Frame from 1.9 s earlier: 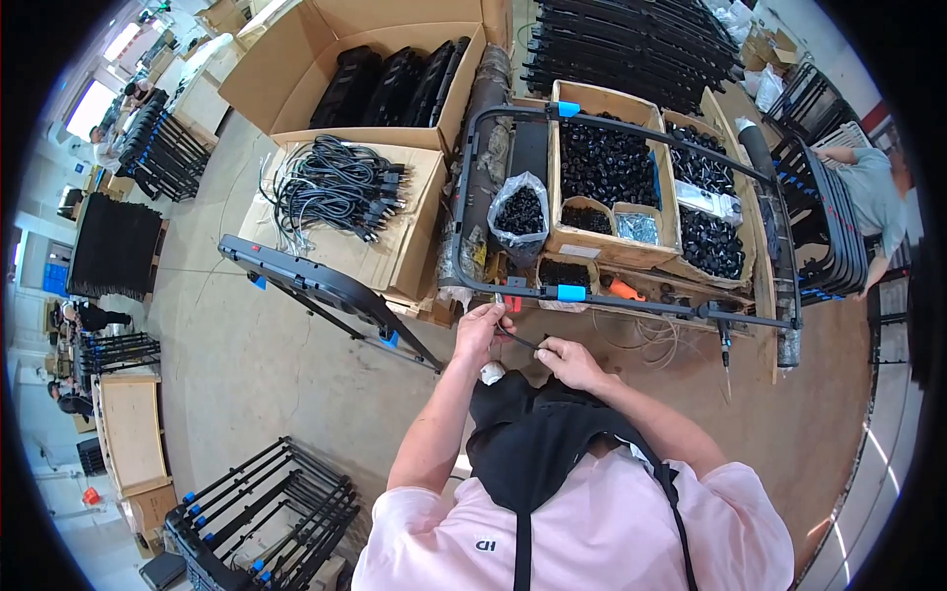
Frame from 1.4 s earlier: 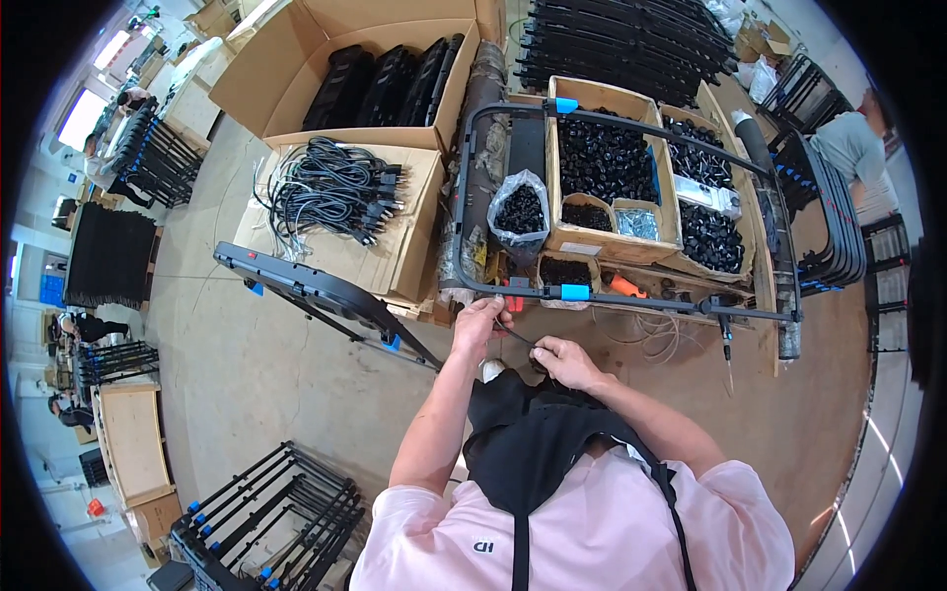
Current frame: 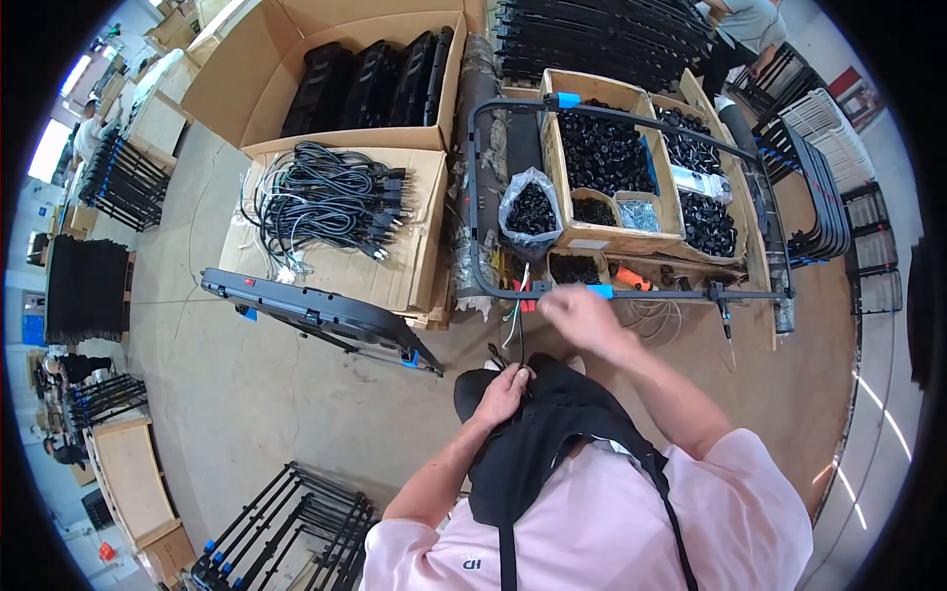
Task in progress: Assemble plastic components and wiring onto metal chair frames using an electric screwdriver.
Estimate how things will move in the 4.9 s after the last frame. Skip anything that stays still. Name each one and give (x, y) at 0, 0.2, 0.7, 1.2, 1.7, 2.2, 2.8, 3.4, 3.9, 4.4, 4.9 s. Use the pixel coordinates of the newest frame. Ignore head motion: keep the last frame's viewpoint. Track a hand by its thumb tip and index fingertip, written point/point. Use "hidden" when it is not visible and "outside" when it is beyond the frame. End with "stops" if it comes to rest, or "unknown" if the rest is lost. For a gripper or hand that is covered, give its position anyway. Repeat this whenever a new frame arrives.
black power cord with colored wire ends: (521, 355) (520, 352) (514, 344) (508, 313) (506, 294) (507, 290) (512, 298) (515, 309) (519, 305) (514, 307) (513, 312)
small black cord clip: hidden hidden hidden hidden hidden hidden hidden hidden (554, 208) (550, 336) (515, 319)
left hand: (527, 371)/(532, 370) (520, 371)/(526, 376) (509, 370)/(517, 369) (508, 320)/(514, 317) (515, 313)/(521, 316) (513, 311)/(518, 317) (512, 309)/(519, 314) (510, 311)/(515, 315) stops
right hand: (543, 320)/(544, 320) (528, 278)/(538, 284) (510, 254)/(511, 268) (513, 211)/(510, 208) (482, 236)/(486, 242) (483, 231)/(482, 238) (530, 218)/(525, 212) (523, 211)/(523, 212) (553, 209)/(549, 211) (555, 332)/(550, 336) (518, 310)/(514, 311)

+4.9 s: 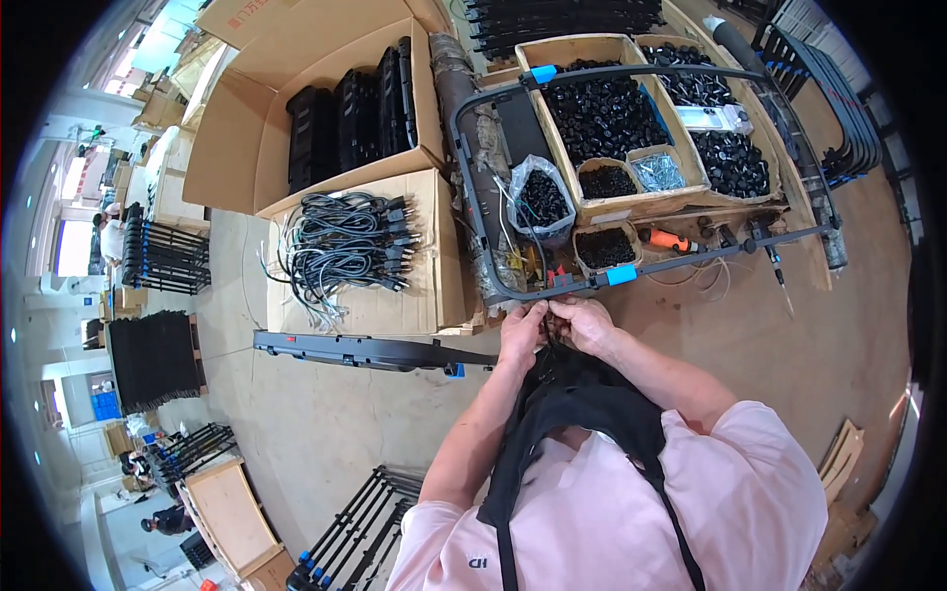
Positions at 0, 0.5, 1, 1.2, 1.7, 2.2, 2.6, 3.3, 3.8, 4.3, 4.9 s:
black power cord with colored wire ends: (547, 306) (560, 291) (562, 300) (566, 299) (563, 299) (561, 298) (562, 300) (567, 312) (559, 321) (553, 334) (539, 335)
small black cord clip: (550, 312) (530, 315) (537, 319) (543, 314) (539, 317) (540, 314) (541, 315) (550, 320) (552, 322) (553, 316) (546, 315)
red-handled pliers: (556, 275) (556, 275) hidden hidden hidden hidden hidden (553, 281) (575, 306) (585, 342) (570, 339)
left hand: (541, 301)/(546, 304) (543, 317)/(547, 319) (546, 325)/(546, 316) (547, 323)/(548, 316) (545, 321)/(552, 319) stops
right hand: (552, 303)/(548, 305) (543, 320)/(537, 312) (548, 317)/(542, 309) (554, 313)/(552, 302) (552, 313)/(543, 306) (547, 316)/(539, 314) (548, 316)/(542, 309) (563, 310)/(572, 285) (567, 319)/(573, 328) (582, 358)/(590, 325) (591, 365)/(584, 321)

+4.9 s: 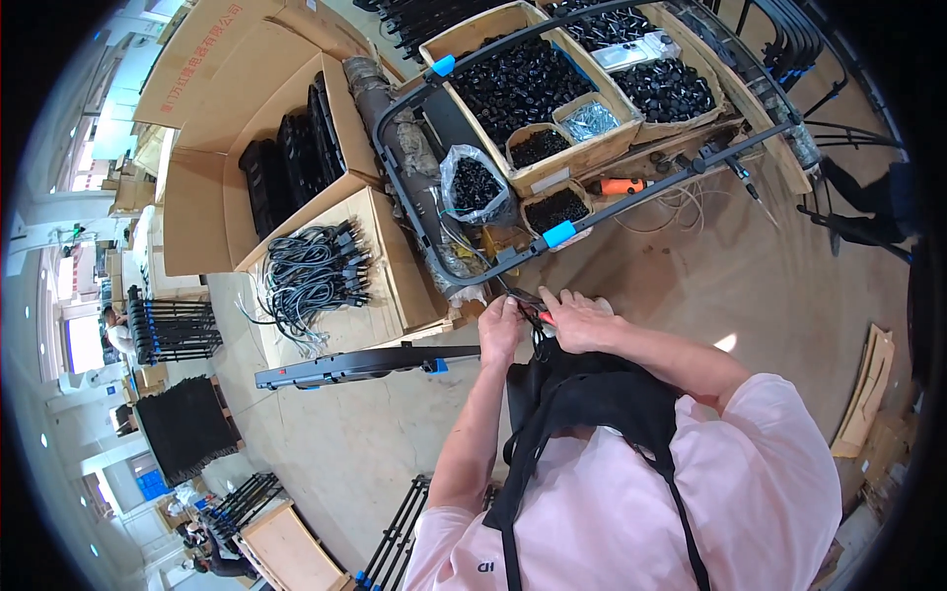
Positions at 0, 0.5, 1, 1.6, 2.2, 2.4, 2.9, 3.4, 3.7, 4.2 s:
black power cord with colored wire ends: (524, 313) (508, 296) (489, 281) (499, 285) (505, 296) (507, 291) (504, 295) (496, 283) stops
small black cord clip: (509, 293) (506, 282) (501, 282) (500, 281) (504, 273) (508, 269) (498, 284) hidden hidden hidden
red-handled pliers: (537, 310) (540, 311) (525, 316) (512, 318) (520, 311) (526, 303) (520, 307) (514, 274) (503, 264) (521, 249)
left hand: (512, 296)/(522, 297) (501, 282)/(512, 287) (483, 239)/(470, 246) (492, 237)/(483, 248) (492, 234)/(485, 244) (491, 235)/(484, 247) (483, 239)/(476, 255) (467, 236)/(458, 241) (431, 231)/(424, 233) (333, 168)/(322, 170)
right hand: (565, 332)/(548, 289) (561, 336)/(542, 280) (542, 335)/(524, 289) (527, 334)/(519, 290) (528, 336)/(523, 286) (537, 329)/(531, 289) (548, 334)/(541, 305) (523, 301)/(531, 290) (510, 285)/(511, 259) (590, 291)/(592, 279)

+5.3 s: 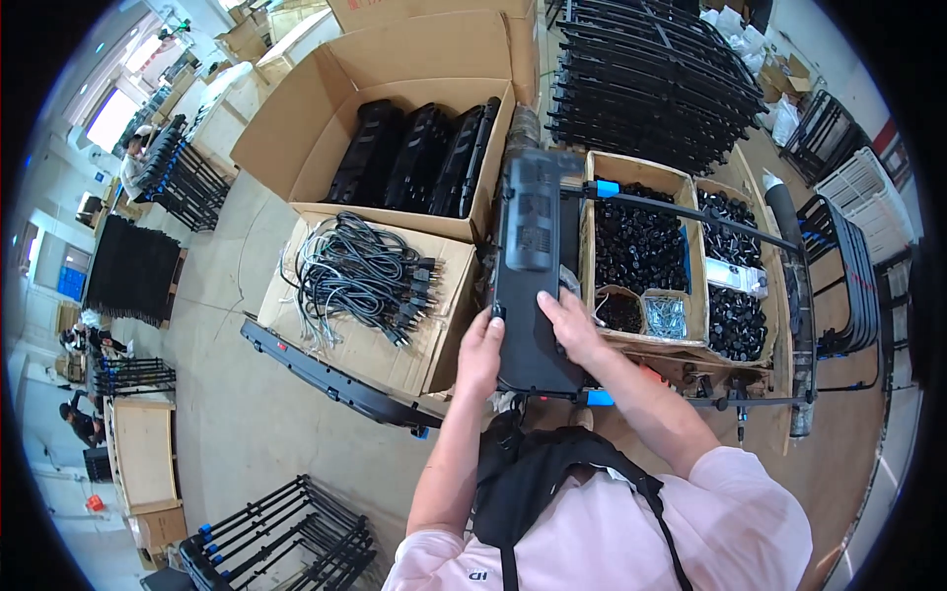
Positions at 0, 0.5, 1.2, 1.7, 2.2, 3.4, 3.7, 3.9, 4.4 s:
orange power screwdriver: (650, 375) (650, 375) (650, 375) (650, 375) (653, 380) (691, 441) (720, 444) (717, 423) (703, 395)
handful of small black screws: hidden hidden hidden hidden hidden (587, 366) (589, 365) (588, 374) (562, 431)
left hand: (495, 318)/(492, 304) (502, 349)/(484, 329) (501, 378)/(494, 361) (604, 386)/(606, 377) (596, 396)/(597, 377) (595, 356)/(594, 363) (588, 344)/(597, 351) (586, 352)/(596, 358) (564, 411)/(572, 415)
right hand: (544, 293)/(536, 290) (538, 304)/(535, 307) (588, 315)/(587, 315) (639, 417)/(631, 424) (643, 372)/(639, 377) (676, 442)/(677, 433) (688, 448)/(700, 425) (684, 430)/(699, 402) (675, 406)/(681, 374)

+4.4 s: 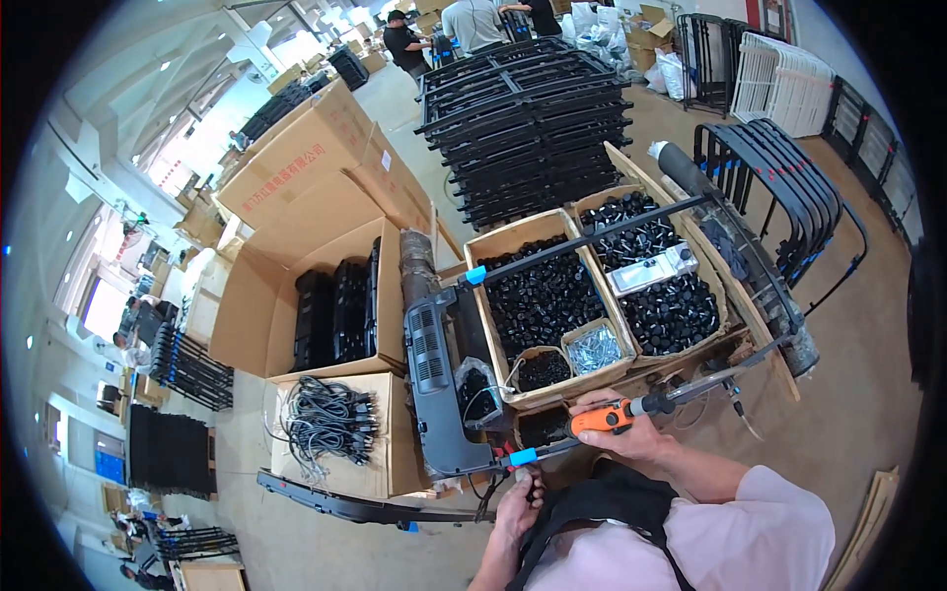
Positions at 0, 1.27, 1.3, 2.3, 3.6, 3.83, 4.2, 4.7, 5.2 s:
orange power screwdriver: (602, 418) (554, 412) (546, 409) (412, 356) (396, 369) (397, 374) (399, 373) (415, 364) (521, 382)
handful of small black screws: (531, 492) (516, 443) (512, 441) hidden hidden hidden hidden (434, 430) (502, 445)
left hand: (525, 475)/(535, 475) (500, 425)/(513, 418) (497, 423)/(510, 416) (433, 399)/(425, 394) (431, 400)/(427, 395) (430, 400)/(425, 394) (430, 400)/(426, 394) (421, 421)/(430, 415) (494, 425)/(503, 423)
right hand: (583, 438)/(581, 407) (545, 431)/(539, 398) (539, 430)/(533, 397) (409, 374)/(406, 347) (401, 386)/(393, 365) (404, 390)/(395, 372) (406, 390)/(396, 373) (413, 384)/(411, 352) (511, 402)/(509, 366)

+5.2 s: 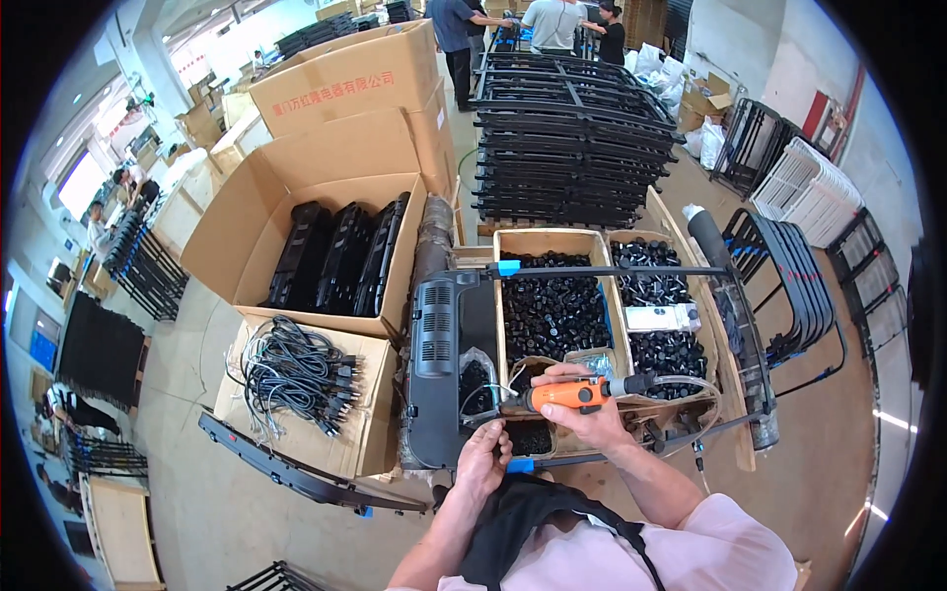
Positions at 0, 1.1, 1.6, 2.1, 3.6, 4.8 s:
orange power screwdriver: (570, 394) (544, 450) (512, 463) (527, 462) (500, 451) (505, 456)
handful of small black screws: (497, 448) (484, 463) (477, 482) (463, 505) hidden hidden
left hand: (495, 425)/(503, 425) (472, 438)/(485, 439) (461, 459)/(479, 463) (455, 480)/(470, 485) (484, 437)/(486, 433) (437, 454)/(451, 450)
right hand: (546, 411)/(550, 373) (523, 466)/(527, 429) (494, 480)/(493, 442) (509, 479)/(508, 443) (492, 472)/(479, 442) (496, 475)/(480, 451)

